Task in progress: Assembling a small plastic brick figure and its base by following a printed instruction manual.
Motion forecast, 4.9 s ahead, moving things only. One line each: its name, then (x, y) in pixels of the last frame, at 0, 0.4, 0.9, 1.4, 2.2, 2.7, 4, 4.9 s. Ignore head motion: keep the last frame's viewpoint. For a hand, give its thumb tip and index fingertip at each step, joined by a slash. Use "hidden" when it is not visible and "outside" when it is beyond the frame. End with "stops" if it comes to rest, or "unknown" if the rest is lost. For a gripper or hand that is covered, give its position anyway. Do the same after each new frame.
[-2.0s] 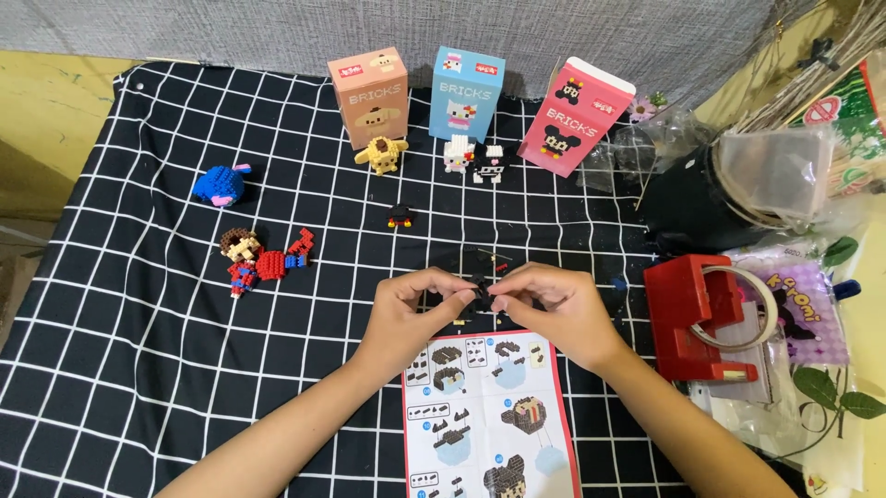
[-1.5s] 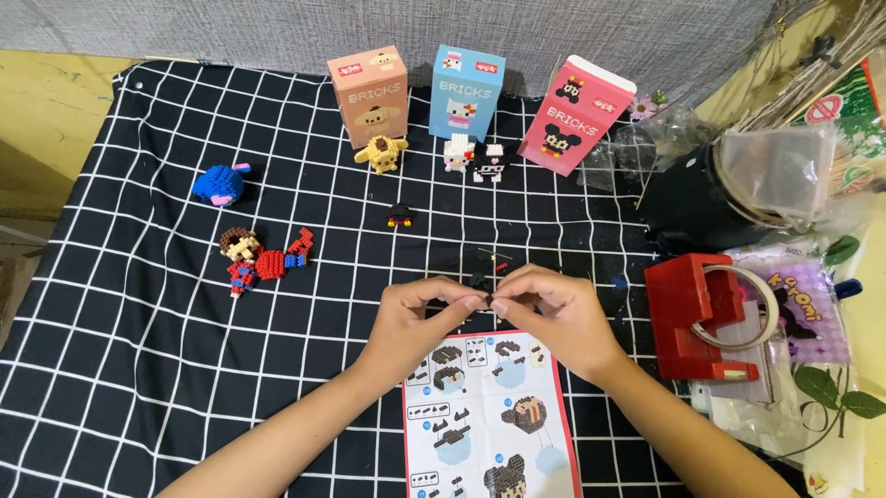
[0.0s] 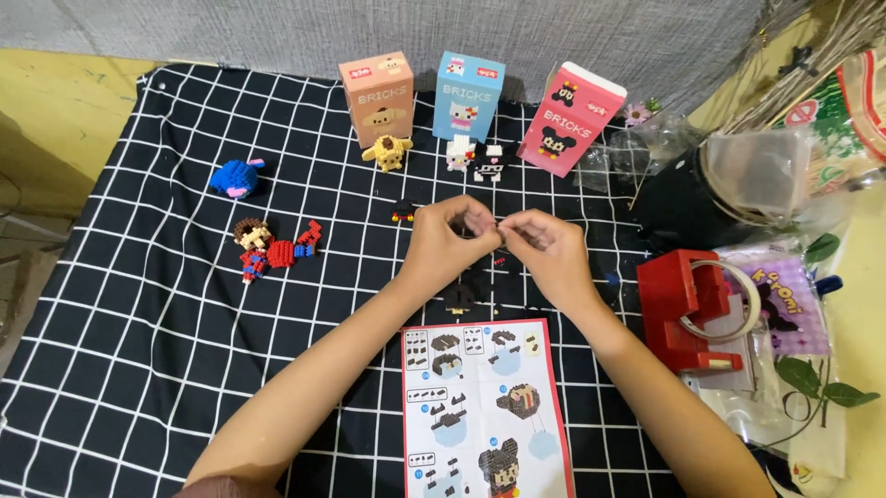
left hand: (498, 232)/(495, 228) (495, 242)/(494, 238) (493, 243)/(492, 238) (492, 240)/(494, 238) (508, 248)/(516, 234) (490, 276)/(487, 268) (513, 323)/(505, 319) (484, 321)/(490, 293)
right hand: (502, 233)/(497, 225) (497, 241)/(493, 234) (497, 244)/(494, 237) (498, 244)/(495, 238) (512, 243)/(503, 246) (536, 312)/(535, 315) (550, 306)/(539, 303) (511, 313)/(504, 315)

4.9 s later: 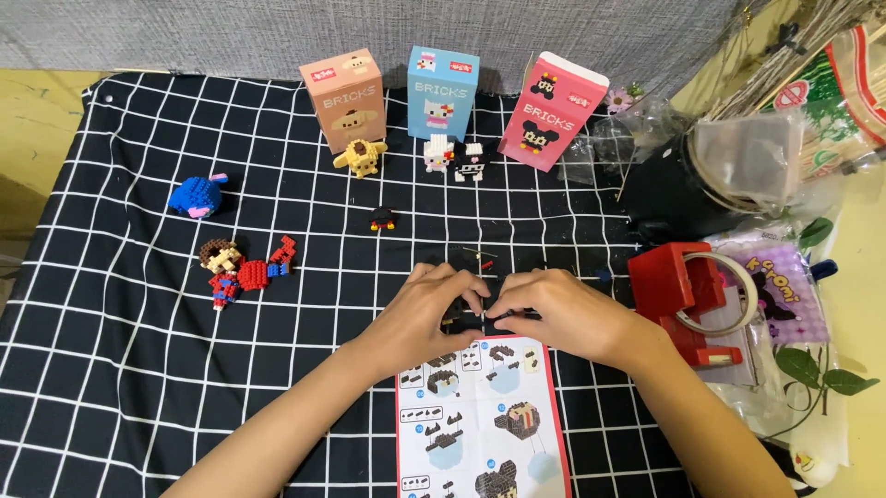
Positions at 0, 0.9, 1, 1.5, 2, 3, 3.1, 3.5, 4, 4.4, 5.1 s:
left hand: (477, 336)/(481, 306) (474, 330)/(468, 327) (473, 330)/(467, 327) (475, 331)/(469, 328) (473, 332)/(470, 327) (473, 326)/(468, 325) (475, 324)/(470, 322) (478, 310)/(477, 312) (485, 303)/(484, 306) (473, 289)/(470, 284) (454, 260)/(452, 273)
right hand: (503, 325)/(497, 327) (501, 323)/(496, 330) (499, 324)/(494, 331) (495, 322)/(495, 334) (499, 324)/(494, 330) (512, 313)/(506, 317) (508, 319)/(506, 324) (494, 317)/(492, 316) (497, 308)/(490, 309) (506, 303)/(501, 304) (505, 286)/(499, 285)

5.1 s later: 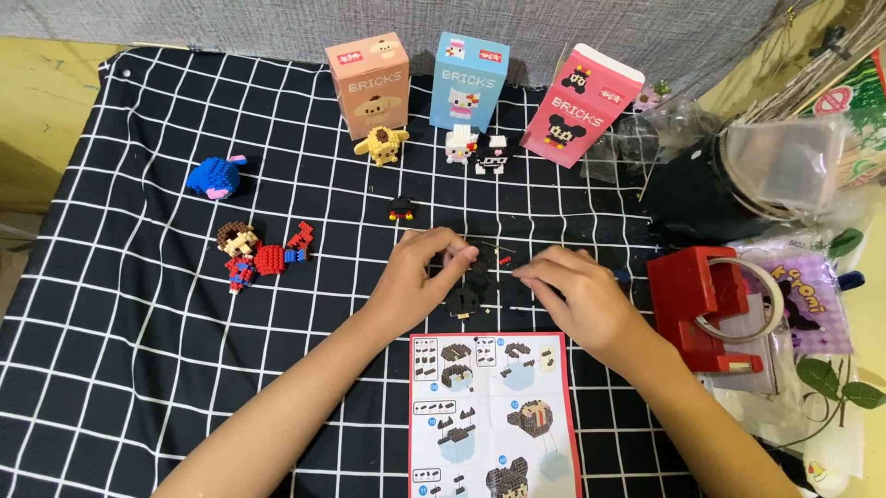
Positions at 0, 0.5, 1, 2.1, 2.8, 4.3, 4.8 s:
small black brick piece: hidden hidden (489, 268) (492, 261) (481, 245) hidden (478, 262)
left hand: (474, 253)/(471, 265) (472, 252)/(468, 272) (484, 276)/(488, 265) (486, 265)/(492, 259) (474, 244)/(479, 233) (471, 259)/(467, 272) (473, 264)/(478, 261)
right hand: (523, 281)/(517, 280) (496, 286)/(495, 282) (499, 274)/(495, 268) (500, 266)/(495, 263) (510, 257)/(501, 253) (497, 279)/(497, 274) (485, 273)/(480, 269)

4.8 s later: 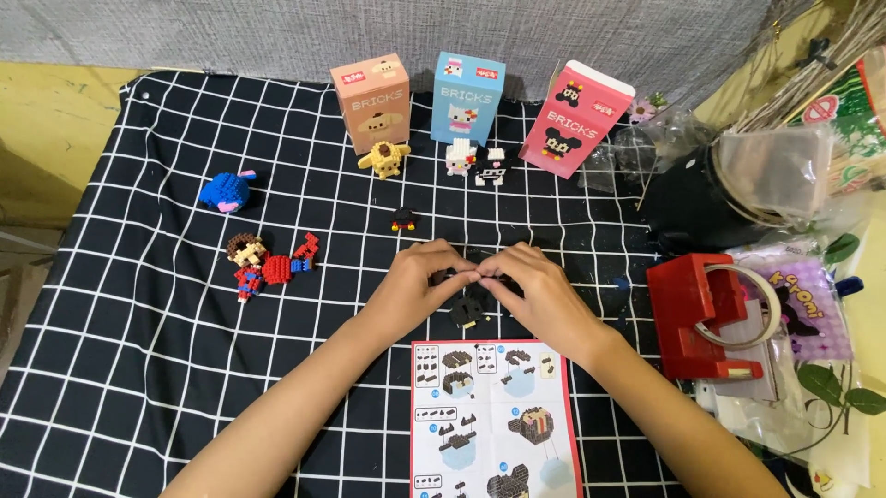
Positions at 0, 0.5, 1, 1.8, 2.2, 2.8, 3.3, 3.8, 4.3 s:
small black brick piece: (478, 271) (481, 261) (484, 263) (484, 267) (483, 274) (483, 264) (479, 260) (487, 256) (494, 252)
left hand: (473, 274)/(477, 270) (473, 268)/(477, 255) (478, 268)/(479, 259) (478, 278)/(482, 263) (480, 274)/(484, 269) (479, 266)/(482, 261) (476, 259)/(481, 256) (458, 247)/(464, 245) (484, 270)/(487, 250)
right hand: (485, 283)/(479, 279) (490, 272)/(489, 236) (490, 270)/(491, 250) (497, 269)/(488, 257) (492, 281)/(485, 270) (492, 271)/(503, 267) (484, 268)/(501, 272) (475, 280)/(488, 292) (502, 255)/(516, 248)

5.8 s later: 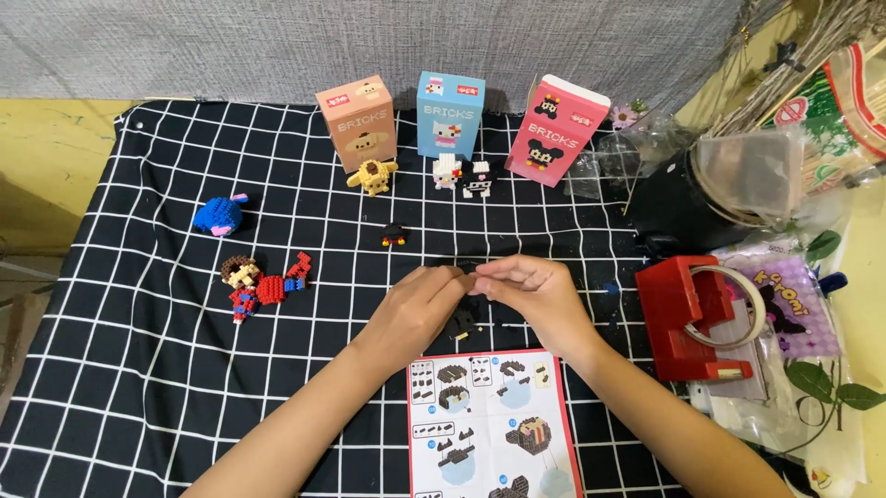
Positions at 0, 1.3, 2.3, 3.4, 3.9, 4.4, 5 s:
small black brick piece: (472, 278) (471, 283) (480, 290) (494, 374) stops
left hand: (465, 287)/(473, 288) (471, 290)/(467, 290) (482, 293)/(484, 285) (483, 383)/(493, 362) (485, 380)/(492, 369) (485, 378)/(487, 377) (485, 377)/(483, 383)
right hand: (481, 286)/(474, 269) (476, 292)/(474, 265) (489, 293)/(478, 286) (522, 383)/(505, 367) (510, 380)/(503, 377) (508, 376)/(501, 377) (502, 378)/(500, 382)

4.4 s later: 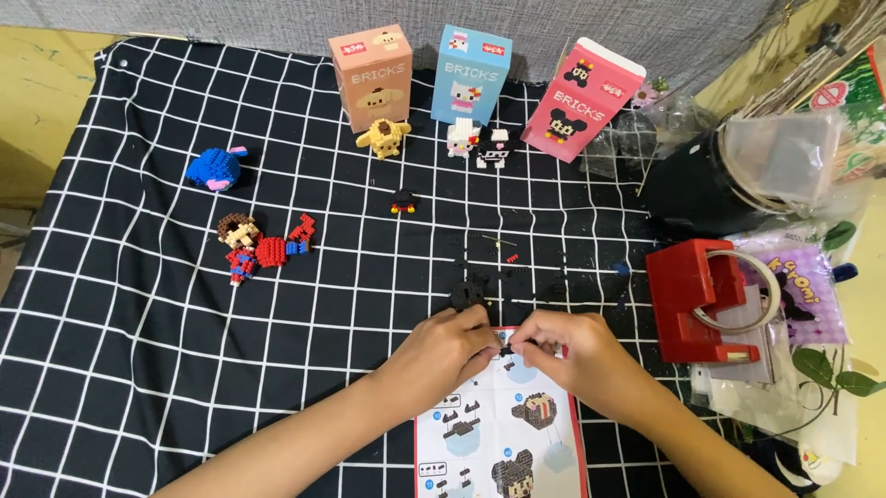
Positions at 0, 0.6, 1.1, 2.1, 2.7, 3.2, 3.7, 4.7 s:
small black brick piece: (504, 350) (503, 352) (501, 352) (503, 351) (502, 351) (518, 347) (518, 366) (524, 392)
left hand: (493, 353)/(495, 352) (493, 352)/(491, 358) (490, 350)/(488, 361) (492, 351)/(483, 365) (507, 368)/(494, 352) (511, 359)/(518, 348) (504, 374)/(524, 367) (517, 403)/(527, 380)
right hand: (518, 351)/(511, 352) (512, 354)/(511, 357) (521, 371)/(506, 362) (516, 366)/(513, 362) (522, 349)/(515, 338) (526, 356)/(514, 349) (520, 375)/(516, 376) (523, 393)/(526, 392)

